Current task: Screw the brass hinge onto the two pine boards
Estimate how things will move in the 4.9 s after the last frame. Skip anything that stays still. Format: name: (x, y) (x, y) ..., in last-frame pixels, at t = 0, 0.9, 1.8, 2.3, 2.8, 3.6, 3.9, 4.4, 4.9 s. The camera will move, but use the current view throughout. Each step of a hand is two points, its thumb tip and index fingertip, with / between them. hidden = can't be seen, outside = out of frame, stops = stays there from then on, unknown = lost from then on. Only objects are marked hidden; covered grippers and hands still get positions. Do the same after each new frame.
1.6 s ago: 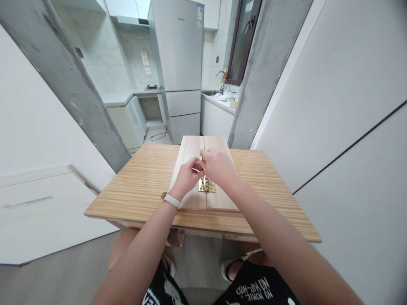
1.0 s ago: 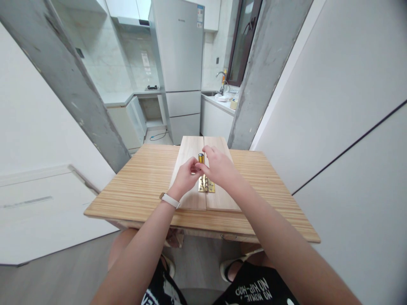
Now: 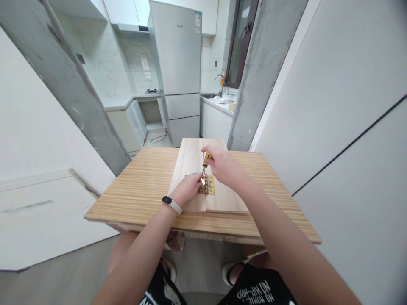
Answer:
yellow and black screwdriver: (205, 164) (232, 174) (222, 174) (217, 174) (212, 175) (212, 173) (215, 166) (211, 174) (212, 170)
small dark screw: (201, 177) (186, 174) hidden hidden hidden hidden hidden hidden hidden
left hand: (201, 183)/(205, 183) (186, 171)/(186, 173) (201, 192)/(202, 184) (203, 184)/(205, 181) (209, 180)/(210, 178) (215, 179)/(217, 178) (208, 179)/(211, 181) (214, 180)/(215, 178) (215, 176)/(218, 177)
right hand: (208, 160)/(201, 154) (237, 172)/(238, 163) unknown

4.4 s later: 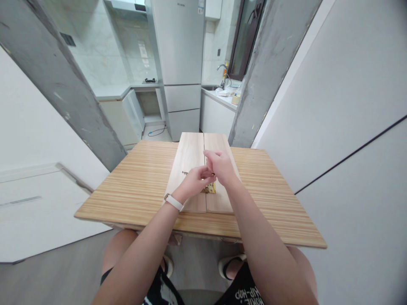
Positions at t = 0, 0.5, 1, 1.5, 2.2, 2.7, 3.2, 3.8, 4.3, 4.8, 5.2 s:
yellow and black screwdriver: (213, 174) (213, 169) (215, 172) (216, 175) (215, 175) (215, 175) (216, 164) (216, 169) (215, 174) (216, 167) (215, 170)
left hand: (216, 179)/(217, 177) (217, 176)/(219, 177) (209, 181)/(211, 185) (219, 178)/(221, 176) (208, 179)/(208, 183) (217, 180)/(217, 180) (214, 178)/(216, 182) (207, 181)/(208, 186) (219, 177)/(220, 177) (211, 178)/(213, 182) (210, 179)/(210, 183)
right hand: (204, 152)/(214, 166) (212, 150)/(215, 163) (218, 150)/(216, 167) (205, 156)/(220, 166) (215, 153)/(211, 163) (204, 157)/(216, 168) (209, 156)/(211, 158) (215, 152)/(213, 167) (205, 160)/(219, 168) (209, 156)/(211, 159) (213, 150)/(214, 164)

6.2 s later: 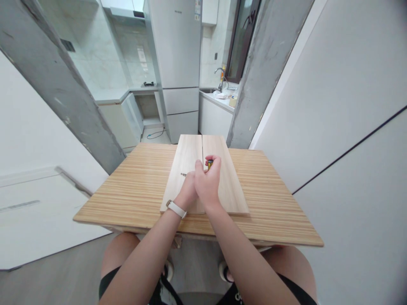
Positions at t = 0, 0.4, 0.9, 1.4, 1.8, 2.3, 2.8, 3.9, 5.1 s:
left hand: (208, 178)/(211, 178) (205, 181)/(207, 185) (217, 176)/(219, 174) (205, 177)/(207, 180) (209, 179)/(210, 181) (212, 176)/(215, 176) (205, 180)/(208, 181) stops
right hand: (201, 161)/(207, 159) (204, 150)/(203, 167) (210, 148)/(214, 165) (205, 152)/(204, 161) (199, 147)/(207, 164) (204, 152)/(208, 162) (203, 154)/(207, 169) (202, 152)/(206, 166) (203, 156)/(210, 168)

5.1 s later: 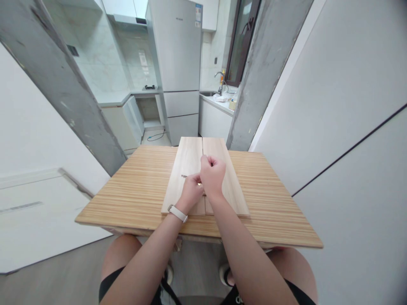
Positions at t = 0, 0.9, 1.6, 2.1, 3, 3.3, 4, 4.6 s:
yellow and black screwdriver: hidden (210, 167) (213, 174) (210, 168) stops
right hand: (204, 158)/(210, 169) (199, 161)/(205, 162) (202, 151)/(215, 165) (203, 156)/(205, 160) (204, 153)/(207, 161) (205, 156)/(207, 166) stops

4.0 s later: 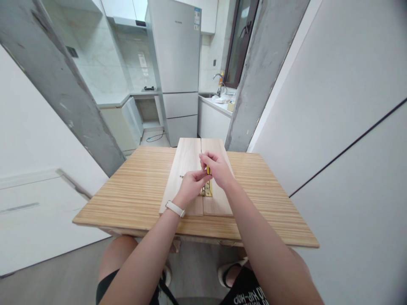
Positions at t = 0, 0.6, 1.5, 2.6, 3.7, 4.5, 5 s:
right hand: (201, 153)/(207, 165) (202, 150)/(207, 166) (201, 159)/(205, 163) (202, 155)/(205, 155) (202, 154)/(204, 158) (199, 151)/(210, 166) (203, 156)/(206, 163)

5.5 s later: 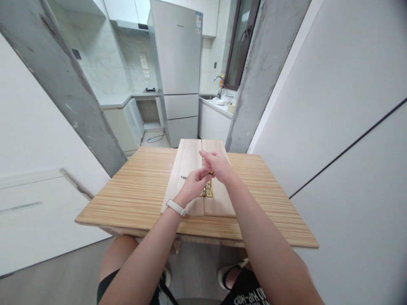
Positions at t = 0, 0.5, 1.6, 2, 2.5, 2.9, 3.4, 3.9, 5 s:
yellow and black screwdriver: (211, 174) (213, 168) (217, 169) (212, 175) (215, 167) (216, 169) (218, 169) (240, 176) (218, 174)
small dark screw: hidden hidden hidden hidden hidden (211, 187) (210, 183) (190, 171) (192, 173)
left hand: (214, 176)/(217, 173) (212, 177)/(214, 173) (210, 180)/(216, 176) (212, 178)/(216, 176) (213, 177)/(216, 175) (212, 185)/(215, 180) (212, 183)/(215, 185) (189, 171)/(191, 168) (184, 190)/(187, 188)
right hand: (199, 150)/(211, 164) (206, 160)/(209, 159) (210, 158)/(213, 159) (209, 148)/(213, 165) (207, 157)/(210, 162) (212, 168)/(211, 157) (218, 169)/(216, 157) (240, 174)/(246, 164) unknown

